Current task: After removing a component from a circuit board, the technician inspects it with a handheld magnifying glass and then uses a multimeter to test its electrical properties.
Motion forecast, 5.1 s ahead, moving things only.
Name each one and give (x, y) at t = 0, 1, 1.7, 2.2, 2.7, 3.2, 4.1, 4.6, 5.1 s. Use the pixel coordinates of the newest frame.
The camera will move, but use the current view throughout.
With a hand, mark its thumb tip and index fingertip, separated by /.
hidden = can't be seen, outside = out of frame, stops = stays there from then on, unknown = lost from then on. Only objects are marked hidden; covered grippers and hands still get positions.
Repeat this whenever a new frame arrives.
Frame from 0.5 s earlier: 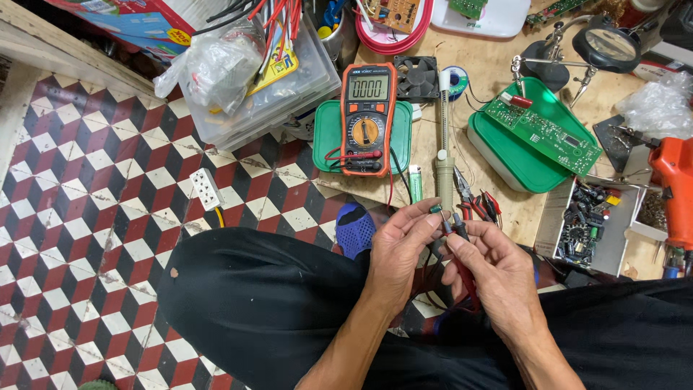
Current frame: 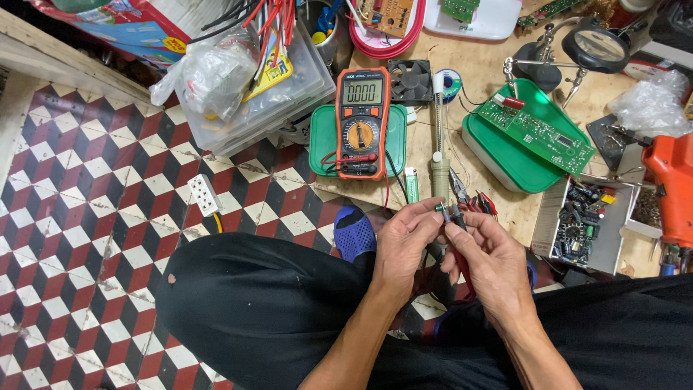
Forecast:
small electronic component: (440, 208) (439, 209) (438, 210) (433, 206) (435, 210) (435, 211) (424, 205) stops
red multimeter probe: (460, 259) (460, 259) (452, 253) (445, 243) (447, 246) (446, 247) (431, 242) stops
black multimeter probe: (458, 221) (458, 224) (458, 225) (461, 220) (448, 223) (447, 223) (438, 217) stops
left hand: (439, 216)/(444, 202) (430, 208)/(432, 203) (431, 211)/(428, 203) (428, 212)/(421, 203) (432, 214)/(426, 204) (432, 214)/(427, 205) (418, 205)/(415, 199) stops
right hand: (450, 227)/(447, 224) (449, 232)/(447, 228) (452, 233)/(449, 225) (467, 228)/(452, 229) (454, 231)/(447, 217) (453, 229)/(446, 220) (446, 221)/(441, 213) stops

